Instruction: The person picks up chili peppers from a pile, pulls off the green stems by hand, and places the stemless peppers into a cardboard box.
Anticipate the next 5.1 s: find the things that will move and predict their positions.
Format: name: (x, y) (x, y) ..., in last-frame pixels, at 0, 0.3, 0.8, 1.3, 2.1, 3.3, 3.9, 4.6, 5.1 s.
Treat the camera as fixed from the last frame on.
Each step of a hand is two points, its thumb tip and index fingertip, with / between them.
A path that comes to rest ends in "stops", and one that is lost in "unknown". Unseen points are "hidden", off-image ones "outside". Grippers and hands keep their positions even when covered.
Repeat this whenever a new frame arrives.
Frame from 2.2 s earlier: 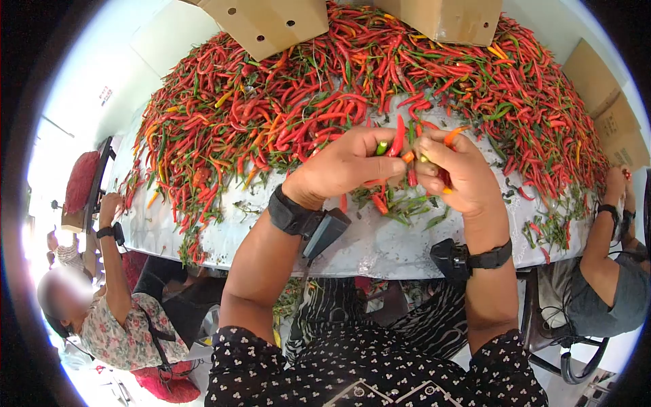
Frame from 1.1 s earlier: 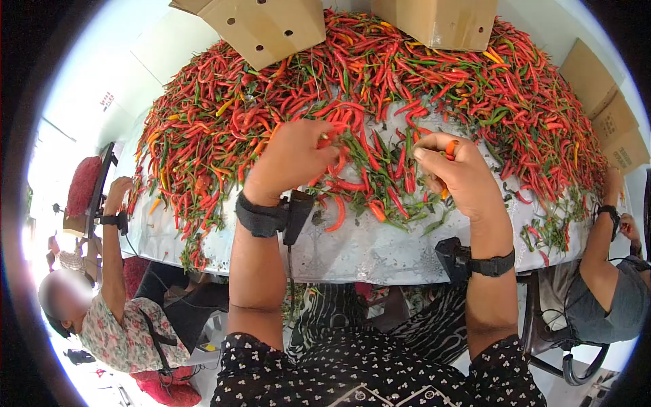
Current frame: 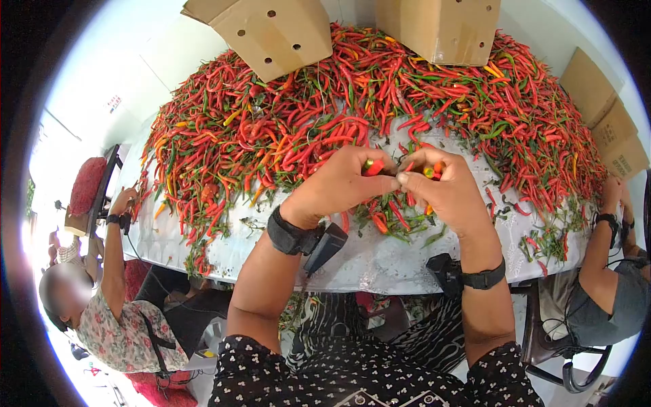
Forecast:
bunch of red, orange and yellow chilies: (432, 175) (439, 170) (441, 168) (448, 160) (445, 175) (443, 172) (443, 177) (483, 159) (468, 178)
bunch of red and green chilies: (373, 168) (370, 165) (371, 163) (365, 176) (386, 181) (373, 167) (371, 172) (407, 173) (377, 154)
left hand: (393, 189)/(391, 185) (391, 182)/(391, 180) (392, 176)/(392, 173) (394, 190)/(394, 186) (388, 189)/(389, 179) (400, 175)/(399, 172) (400, 183)/(399, 180) (400, 174)/(391, 164) (395, 154)/(397, 161)
right hand: (402, 178)/(403, 174) (411, 165)/(414, 166) (414, 161)/(417, 162) (440, 143)/(436, 148) (441, 150)/(436, 153) (414, 162)/(412, 157) (427, 157)/(423, 158) (489, 127)/(482, 140) (454, 163)/(451, 165)

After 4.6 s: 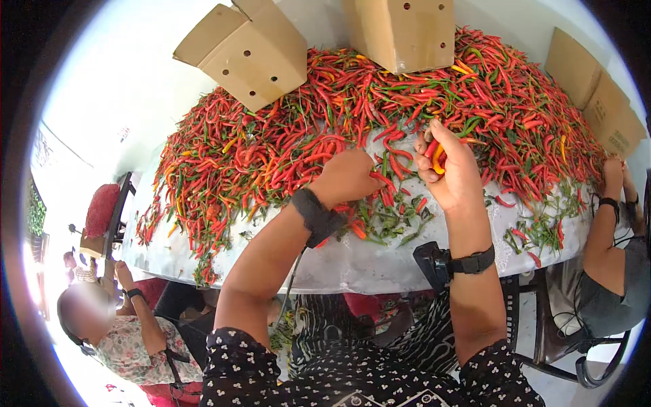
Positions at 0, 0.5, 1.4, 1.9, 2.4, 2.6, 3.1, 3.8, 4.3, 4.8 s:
bunch of red, orange and yellow chilies: (435, 155) (421, 174) (442, 160) (447, 163) (413, 176) (412, 179) (397, 175) (391, 178) (450, 164) (458, 169)
bunch of red and green chilies: (380, 180) (338, 165) (385, 168) (393, 182) (354, 172) (352, 175) (347, 168) (345, 165) (397, 159) (400, 174)
left hand: (373, 181)/(365, 174) (354, 163)/(357, 168) (386, 178)/(382, 173) (385, 192)/(377, 181) (375, 168)/(375, 171) (373, 169)/(374, 174) (365, 159)/(372, 160) (366, 158)/(372, 162) (395, 165)/(391, 156) (391, 178)/(381, 169)
right hand: (436, 123)/(432, 137) (404, 162)/(403, 165) (430, 141)/(426, 146) (431, 144)/(427, 147) (383, 181)/(387, 179) (382, 188)/(386, 187) (377, 174)/(379, 183) (368, 187)/(371, 183) (450, 142)/(445, 148) (455, 140)/(455, 151)

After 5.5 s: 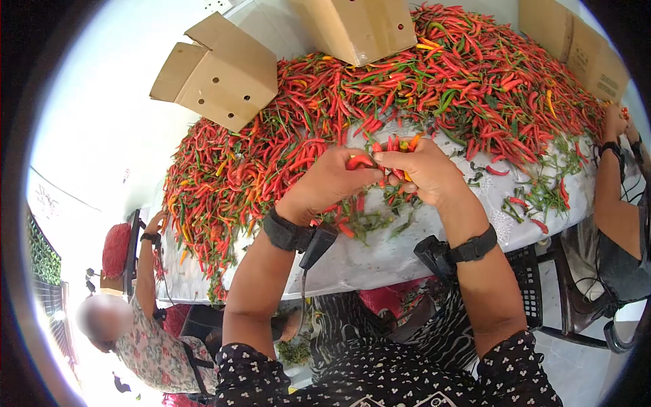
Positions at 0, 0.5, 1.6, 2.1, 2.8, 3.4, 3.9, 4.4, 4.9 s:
bunch of red, orange and yellow chilies: (401, 153) (389, 159) (425, 140) (432, 140) (391, 154) (396, 147) (385, 167) (419, 139) (410, 146)
bunch of red and green chilies: (359, 162) (344, 157) (365, 172) (398, 181) (349, 168) (342, 167) (341, 163) (395, 183) (355, 155)
left hand: (375, 175)/(376, 173) (363, 156)/(362, 156) (369, 181)/(363, 179) (390, 186)/(390, 175) (364, 176)/(366, 178) (360, 172)/(365, 172) (357, 157)/(363, 157) (386, 185)/(386, 176) (368, 171)/(369, 167)
right hand: (378, 156)/(380, 156) (370, 174)/(373, 172) (418, 118)/(416, 121) (427, 116)/(424, 118) (369, 163)/(373, 159) (376, 140)/(375, 139) (359, 179)/(371, 182) (394, 134)/(400, 137) (387, 150)/(393, 150)

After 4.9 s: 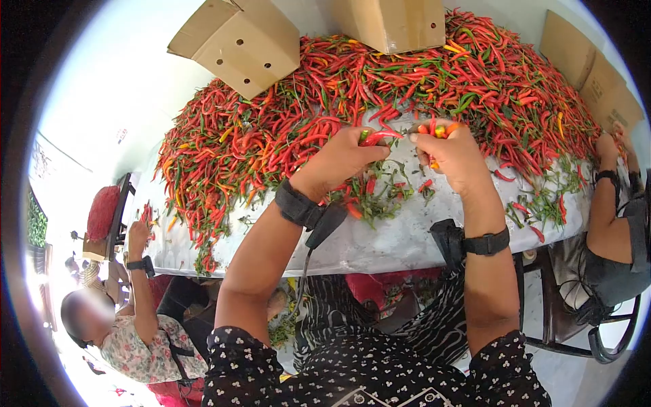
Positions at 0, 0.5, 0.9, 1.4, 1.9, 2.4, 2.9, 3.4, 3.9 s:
bunch of red, orange and yellow chilies: (435, 136) (421, 144) (430, 141) (421, 152) (425, 146) (418, 152) (403, 162) (388, 149) (433, 135)
bunch of red and green chilies: (377, 136) (384, 149) (362, 131) (330, 127) (368, 167) (340, 145) (335, 156) (546, 256) (326, 168)
left hand: (389, 154)/(389, 151) (387, 163)/(391, 155) (375, 147)/(379, 141) (350, 128)/(351, 128) (370, 184)/(362, 177) (362, 154)/(369, 154) (357, 159)/(362, 156) (541, 242)/(551, 227) (345, 168)/(348, 172)
right hand: (412, 136)/(417, 137) (394, 146)/(402, 151) (399, 144)/(411, 147) (401, 159)/(411, 158) (403, 150)/(411, 146) (392, 157)/(396, 154) (375, 168)/(380, 173) (383, 152)/(398, 152) (409, 120)/(416, 129)

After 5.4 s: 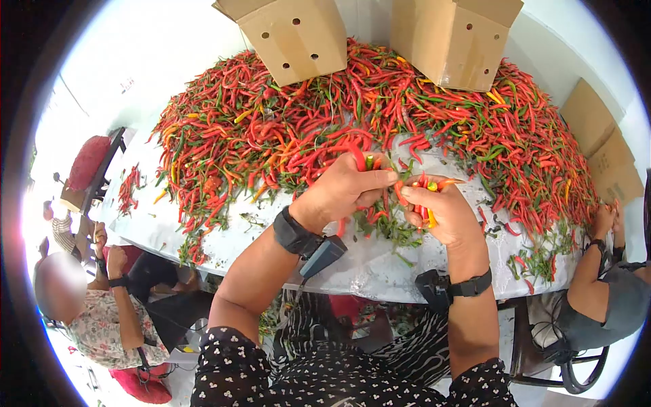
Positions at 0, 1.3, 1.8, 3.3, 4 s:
bunch of red, orange and yellow chilies: (425, 195) (478, 96) (391, 152) (507, 67) hidden
bunch of red and green chilies: (364, 162) (342, 151) (354, 160) (349, 155) (342, 151)
left hand: (390, 173)/(388, 180) (369, 155)/(369, 157) (376, 161)/(381, 157) (367, 152)/(370, 155) (362, 152)/(365, 160)
right hand: (406, 187)/(402, 191) (460, 91)/(465, 79) (390, 158)/(385, 133) (513, 63)/(502, 46) outside

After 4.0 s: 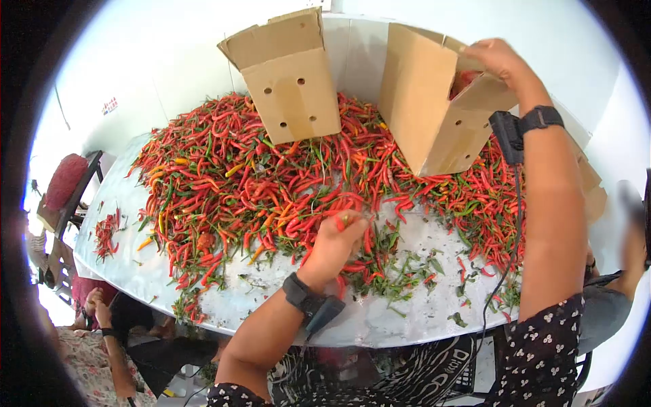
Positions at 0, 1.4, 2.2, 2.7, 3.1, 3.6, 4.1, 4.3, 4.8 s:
bunch of red and green chilies: (344, 221) (320, 218) (344, 231) (346, 232) (344, 234) (283, 208) (301, 211) (303, 210) (303, 216)
open cardboard box with holes: (444, 102) (439, 129) stops
small bunch of red chilies: hidden (388, 239) (378, 246) (384, 241) (383, 247) (375, 258) (350, 277) (349, 278) (373, 246)
left hand: (363, 222)/(365, 229) (348, 220)/(349, 221) (368, 235)/(369, 242) (376, 239)/(372, 239) (369, 237)/(371, 242) (298, 190)/(306, 207) (322, 201)/(325, 208) (324, 201)/(329, 207) (306, 196)/(321, 200)
right hand: (461, 50)/(471, 55) (391, 232)/(379, 238) (382, 249)/(374, 245) (386, 244)/(378, 242) (386, 249)/(376, 244) (372, 264)/(364, 258) (344, 289)/(348, 274) (346, 290)/(350, 274) (374, 248)/(371, 241)

